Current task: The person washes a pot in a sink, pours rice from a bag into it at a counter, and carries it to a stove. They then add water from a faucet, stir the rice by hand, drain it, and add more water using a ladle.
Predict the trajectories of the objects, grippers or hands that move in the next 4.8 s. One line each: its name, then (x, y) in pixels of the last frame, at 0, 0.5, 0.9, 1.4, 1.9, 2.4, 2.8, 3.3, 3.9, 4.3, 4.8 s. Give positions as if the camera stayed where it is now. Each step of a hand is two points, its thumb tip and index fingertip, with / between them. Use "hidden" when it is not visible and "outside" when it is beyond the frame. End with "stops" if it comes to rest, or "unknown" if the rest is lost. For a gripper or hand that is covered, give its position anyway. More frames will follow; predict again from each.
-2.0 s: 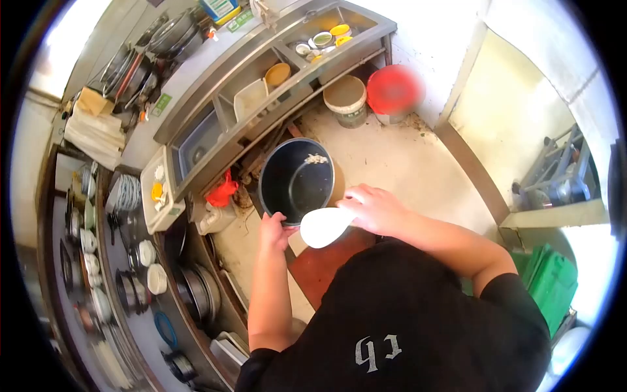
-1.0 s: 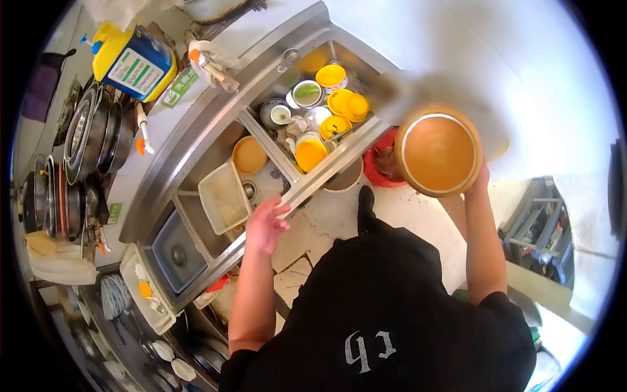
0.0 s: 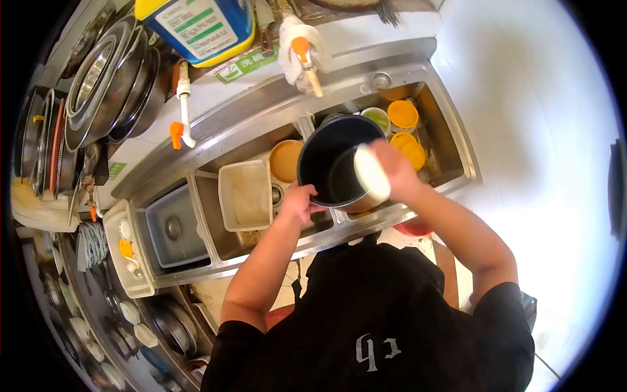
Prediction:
gold rice cooker pot with black interior: (342, 163) (332, 133) (331, 132) (311, 136) (308, 140) (294, 141) (286, 133) (301, 138) (309, 140) (333, 128) (335, 139)
white rice paddle: (371, 173) (312, 47) (307, 32) (325, 109) (315, 114) (377, 111) hidden hidden hidden hidden hidden
beige dishcloth: (353, 153) (353, 153) (353, 153) (353, 153) (353, 153) (353, 153) (353, 153) (353, 153) (371, 145) (345, 125) (322, 161)
left hand: (314, 190)/(314, 178) (301, 157)/(299, 140) (304, 157)/(302, 142) (290, 158)/(288, 146) (287, 163)/(285, 149) (273, 167)/(270, 154) (267, 160)/(262, 150) (277, 159)/(273, 146) (289, 162)/(286, 152) (311, 150)/(295, 124) (302, 157)/(294, 126)
right hand: (363, 171)/(365, 158) (298, 67)/(311, 52) (304, 57)/(308, 49) (327, 115)/(325, 117) (312, 116)/(314, 125) (376, 114)/(375, 116) (371, 180)/(372, 179) (376, 165)/(378, 159) (379, 144)/(380, 146) (350, 122)/(358, 121) (325, 163)/(323, 161)

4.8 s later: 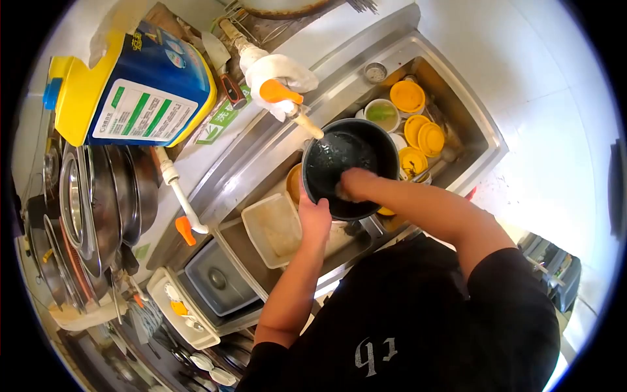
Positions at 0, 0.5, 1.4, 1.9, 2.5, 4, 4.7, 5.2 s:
gold rice cooker pot with black interior: (350, 169) (349, 164) (350, 162) (347, 164) (347, 165) (336, 159) (334, 170) (337, 171)
beige dishcloth: (342, 189) (336, 173) (317, 179) (357, 165) (357, 165) hidden hidden hidden
left hand: (322, 200)/(301, 170) (319, 193)/(299, 161) (319, 195)/(305, 168) (320, 198)/(302, 166) (319, 200)/(302, 166) (311, 194)/(297, 170) (294, 178)/(292, 158) (294, 180)/(288, 179)
right hand: (346, 192)/(344, 188) (345, 174)/(343, 172) (328, 188)/(323, 183) (338, 188)/(333, 182) (341, 190)/(331, 182) (356, 173)/(350, 161) (357, 197)/(364, 189) (359, 213)/(350, 210)

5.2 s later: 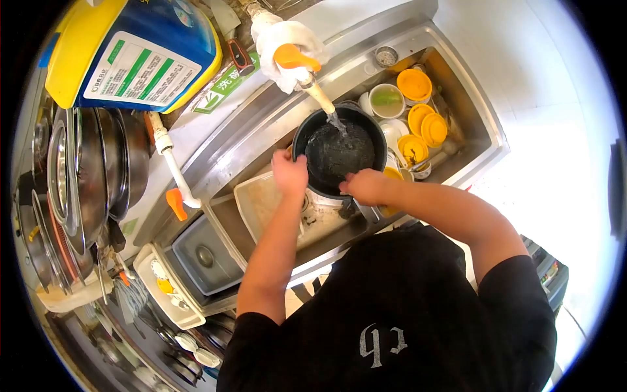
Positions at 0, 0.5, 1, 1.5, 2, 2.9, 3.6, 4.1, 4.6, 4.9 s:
gold rice cooker pot with black interior: (340, 151) (327, 150) (334, 150) (345, 162) (347, 166) (350, 176) (349, 176) (351, 177) (362, 179) (361, 174)
beige dishcloth: hidden (338, 161) (321, 185) (337, 130) hidden hidden hidden hidden hidden hidden
left hand: (295, 156)/(288, 155) (288, 164)/(292, 159) (298, 164)/(301, 164) (299, 164)/(302, 159) (301, 167)/(299, 168) (304, 176)/(301, 179) (307, 177)/(305, 181) (309, 177)/(307, 180) (323, 181)/(318, 186) (319, 178)/(318, 182)
right hand: (360, 196)/(350, 192) (345, 180)/(352, 173) (307, 180)/(303, 172) (359, 143)/(353, 134) (367, 195)/(365, 192) (371, 202)/(372, 195) (370, 201)/(369, 193) (370, 203)/(369, 195) (357, 162)/(357, 161) (336, 191)/(329, 183)

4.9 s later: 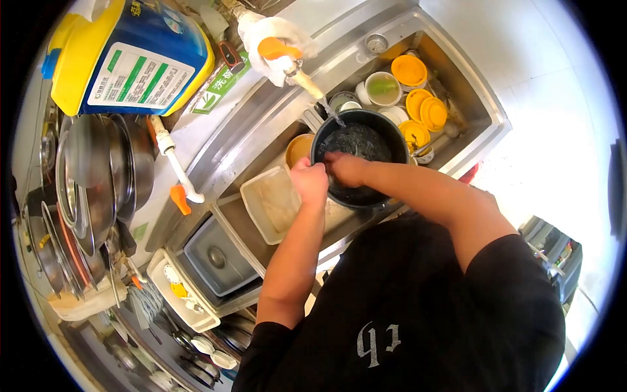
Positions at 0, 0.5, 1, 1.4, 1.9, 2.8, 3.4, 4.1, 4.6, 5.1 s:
gold rice cooker pot with black interior: (359, 159) (361, 143) (421, 169) (430, 164) (431, 165) (348, 134) (357, 137) (365, 133) (346, 160) (362, 153)
beige dishcloth: hidden hidden hidden hidden hidden (469, 140) (470, 142) (468, 138) (412, 148) hidden
left hand: (317, 166)/(316, 170) (323, 160)/(318, 156) (381, 164)/(392, 170) (396, 165)/(409, 175) (399, 169)/(408, 176) (319, 163)/(318, 156) (333, 174)/(331, 172) (343, 170)/(344, 167) (326, 195)/(324, 194) (326, 173)/(321, 174)
right hand: (337, 179)/(330, 171) (372, 187)/(383, 177) (403, 164)/(412, 148) (405, 165)/(413, 151) (406, 178)/(413, 157) (489, 136)/(477, 132) (493, 142)/(482, 138) (495, 139)/(485, 136) (438, 144)/(431, 144) (403, 140)/(401, 141)

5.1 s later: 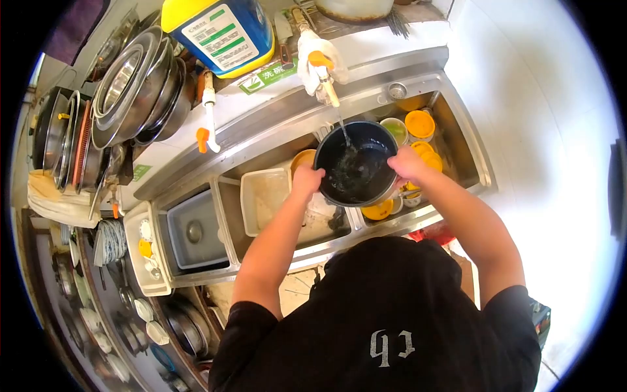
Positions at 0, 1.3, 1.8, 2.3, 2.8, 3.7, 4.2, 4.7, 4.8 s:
gold rice cooker pot with black interior: (357, 164) (385, 127) (371, 132) (390, 142) (428, 110) (441, 134) (312, 339) outside outside
left hand: (323, 171)/(319, 172) (356, 150)/(349, 144) (329, 68)/(310, 68) (292, 189)/(286, 187) (284, 308)/(287, 310) (355, 386)/(356, 385) outside outside outside
right hand: (392, 162)/(390, 164) (410, 150)/(407, 146) (394, 159)/(389, 159) (418, 160)/(416, 159) (450, 97)/(448, 76) (469, 127)/(474, 106) (314, 338)/(318, 340) outside outside

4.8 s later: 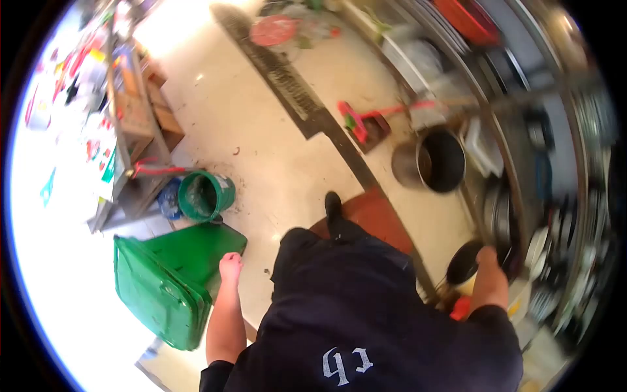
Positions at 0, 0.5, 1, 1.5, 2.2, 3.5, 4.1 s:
gold rice cooker pot with black interior: (468, 265) (346, 61) outside outside outside outside outside
left hand: (237, 255)/(240, 256) (208, 181)/(207, 185) (164, 50)/(163, 56) (146, 32)/(146, 35) (140, 11)/(138, 14) outside outside
right hand: (481, 255)/(483, 255) (366, 68)/(365, 71) outside outside outside outside outside

